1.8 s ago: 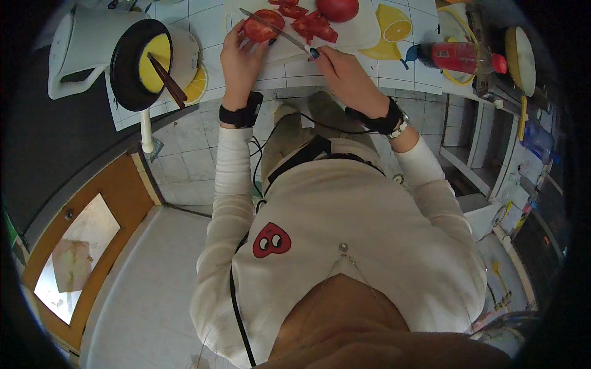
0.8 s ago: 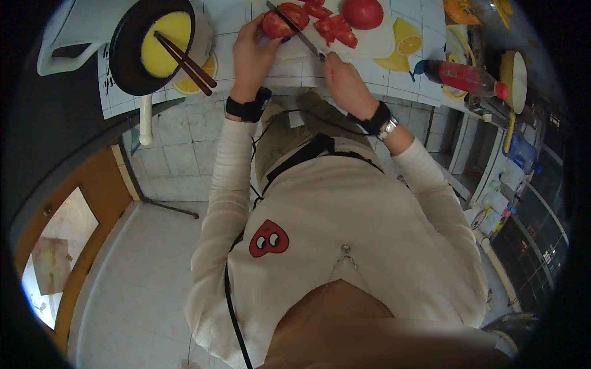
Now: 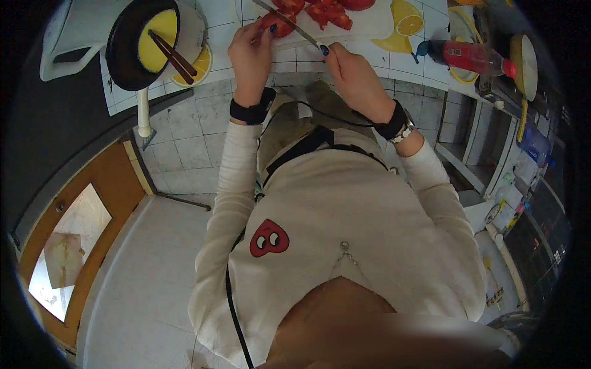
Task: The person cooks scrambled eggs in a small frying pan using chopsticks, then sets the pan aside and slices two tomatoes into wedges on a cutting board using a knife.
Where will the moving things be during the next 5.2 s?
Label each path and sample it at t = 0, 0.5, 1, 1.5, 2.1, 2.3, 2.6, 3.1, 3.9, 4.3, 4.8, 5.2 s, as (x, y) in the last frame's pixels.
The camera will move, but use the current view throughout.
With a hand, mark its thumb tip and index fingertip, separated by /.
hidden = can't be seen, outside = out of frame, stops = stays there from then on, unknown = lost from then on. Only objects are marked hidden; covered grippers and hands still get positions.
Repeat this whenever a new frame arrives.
kitchen knife: (297, 29) (302, 33) (297, 30) (289, 32) (299, 34) (288, 23) (294, 23) (331, 17) (313, 47) (309, 18) (300, 22) (302, 29)
red tomato wedge: (276, 25) (268, 25) (272, 25) (274, 26) (275, 27) (274, 25) (278, 20) (292, 19) (292, 19) hidden hidden hidden
red tomato wedge: (289, 5) (289, 5) (289, 5) (289, 5) (289, 5) (289, 5) (289, 5) outside outside (275, 22) stops
left hand: (269, 30)/(261, 19) (261, 29)/(257, 20) (268, 32)/(261, 24) (269, 33)/(264, 25) (266, 34)/(264, 27) (262, 32)/(258, 25) (266, 28)/(263, 20) outside (279, 10)/outside (277, 40)/(268, 7) (264, 29)/(254, 21) (269, 31)/(262, 22)
right hand: (328, 57)/(333, 59) (320, 56)/(326, 55) (328, 55)/(331, 55) (309, 53)/(317, 52) (323, 54)/(328, 55) (310, 43)/(315, 41) (323, 41)/(328, 41) (356, 49)/(355, 44) (349, 67)/(349, 67) (339, 41)/(339, 43) (330, 50)/(333, 51) (324, 50)/(328, 52)

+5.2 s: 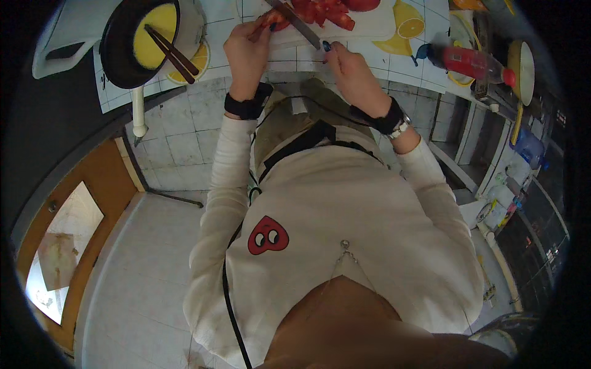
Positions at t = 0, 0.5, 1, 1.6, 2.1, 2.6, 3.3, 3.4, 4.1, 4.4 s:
kitchen knife: (303, 29) (285, 14) (296, 29) (292, 30) (309, 39) (369, 27) (425, 27) (394, 18) (294, 4) (320, 5)
red tomato wedge: (274, 18) (274, 19) (270, 18) (273, 18) (263, 8) outside outside outside hidden hidden
round red tomato: (362, 3) (362, 3) (362, 3) (362, 3) (362, 3) (362, 3) outside (322, 9) (269, 45) (271, 29)
left hand: (269, 29)/(262, 20) (266, 29)/(263, 18) (263, 24)/(258, 17) (266, 26)/(261, 18) (258, 14)/(253, 5) outside (363, 11)/outside (333, 32)/outside (274, 55)/(267, 23) (281, 43)/(265, 8)
right hand: (324, 51)/(328, 53) (306, 39)/(311, 35) (321, 54)/(325, 55) (306, 47)/(315, 49) (333, 66)/(339, 67) (383, 59)/(378, 60) (428, 61)/(417, 54) (407, 56)/(397, 48) (309, 35)/(310, 35) (331, 37)/(330, 37)

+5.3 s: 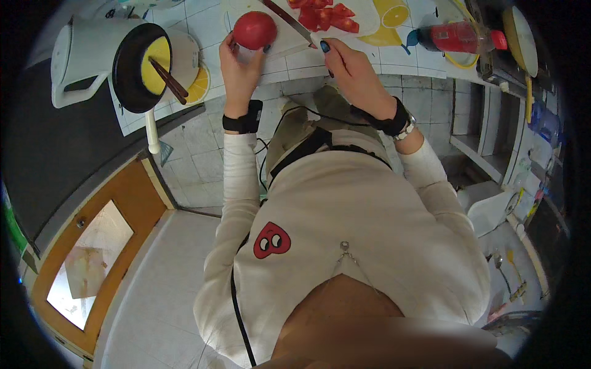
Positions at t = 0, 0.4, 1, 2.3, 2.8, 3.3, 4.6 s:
kitchen knife: (295, 25) (289, 27) (281, 29) (298, 39) (328, 13) (382, 14) (286, 36)
round red tomato: (255, 30) (262, 24) (264, 25) (259, 31) (229, 2) outside (239, 5)
tomato quarter with stem core: hidden hidden hidden (286, 16) (286, 16) (286, 16) (264, 39)
red tomato quarter: hidden hidden hidden (278, 2) (278, 2) (278, 2) (277, 23)
left hand: (262, 48)/(234, 30) (263, 36)/(242, 18) (266, 35)/(252, 24) (272, 42)/(250, 24) (255, 4)/outside (256, 13)/outside (275, 50)/(251, 29)
right hand: (328, 52)/(322, 45) (323, 53)/(318, 46) (305, 45)/(307, 42) (326, 59)/(330, 67) (354, 48)/(346, 57) (400, 48)/(383, 55) (325, 60)/(327, 62)

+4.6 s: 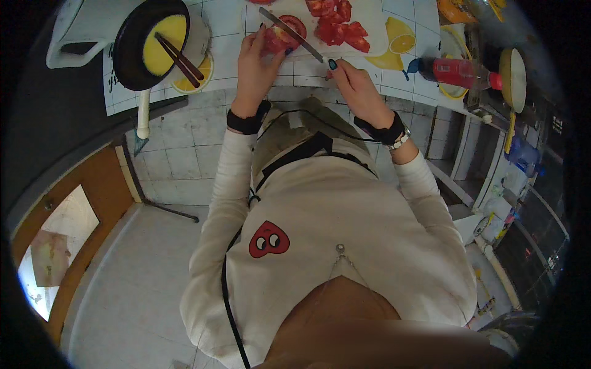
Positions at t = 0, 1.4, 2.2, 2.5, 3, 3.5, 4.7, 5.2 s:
kitchen knife: (300, 41) (298, 43) (296, 38) (311, 40) (297, 42) (305, 48) (292, 45) (293, 53)
red tomato quarter: (294, 27) (296, 28) (295, 21) (301, 17) (304, 26) stops
left hand: (284, 52)/(266, 27) (283, 50)/(268, 30) (281, 53)/(276, 29) (264, 49)/(261, 35) (271, 43)/(262, 39) (267, 44)/(261, 40) stops
right hand: (333, 71)/(333, 73) (318, 63)/(323, 68) (326, 63)/(329, 65) (338, 67)/(339, 72) (328, 78)/(332, 79) (328, 70)/(332, 74) (325, 65)/(331, 68) (323, 81)/(327, 85)

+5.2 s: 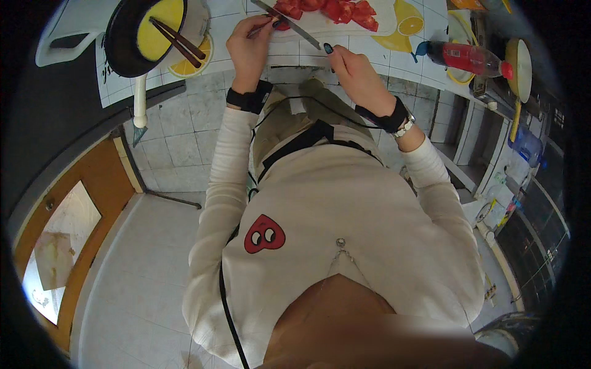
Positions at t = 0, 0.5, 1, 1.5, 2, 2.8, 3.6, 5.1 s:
kitchen knife: (297, 29) (294, 27) (294, 31) (285, 26) (292, 32) (308, 39) (341, 2) outside
tomato quarter with stem core: (280, 22) (279, 20) (278, 25) (275, 26) (277, 27) (275, 30) (226, 162) hidden
left hand: (271, 25)/(266, 19) (270, 25)/(266, 21) (268, 29)/(269, 25) (269, 30)/(267, 25) (270, 32)/(266, 28) (270, 36)/(264, 35) (226, 171)/(226, 169) outside
right hand: (330, 57)/(334, 61) (324, 55)/(328, 55) (319, 58)/(324, 55) (315, 52)/(319, 48) (324, 62)/(328, 59) (335, 61)/(337, 56) (372, 40)/(366, 49) outside

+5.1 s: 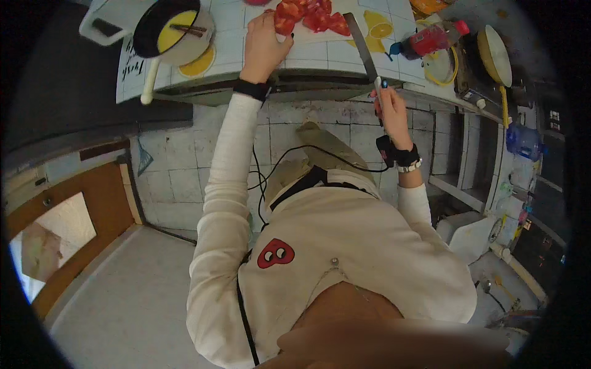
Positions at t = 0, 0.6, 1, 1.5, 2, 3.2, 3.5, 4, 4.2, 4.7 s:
kitchen knife: (365, 55) (316, 42) (309, 23) (306, 27) (307, 23) (301, 32) (320, 39) (298, 34) (304, 42) (321, 45)
red tomato quarter: (287, 13) (262, 25) (272, 28) (287, 24) (286, 22) (286, 30) (282, 33) (286, 33) (285, 34) (282, 35)
left hand: (286, 42)/(271, 21) (277, 40)/(247, 17) (282, 41)/(259, 19) (277, 33)/(272, 26) (286, 32)/(273, 23) (275, 37)/(268, 32) (273, 36)/(269, 30) (280, 41)/(274, 33) (278, 42)/(272, 33) (274, 42)/(270, 33)
right hand: (379, 89)/(370, 99) (349, 60)/(345, 69) (331, 50)/(330, 48) (331, 47)/(331, 55) (334, 44)/(335, 50) (325, 53)/(326, 56) (348, 57)/(350, 67) (324, 56)/(326, 63) (323, 63)/(324, 60) (351, 62)/(354, 72)

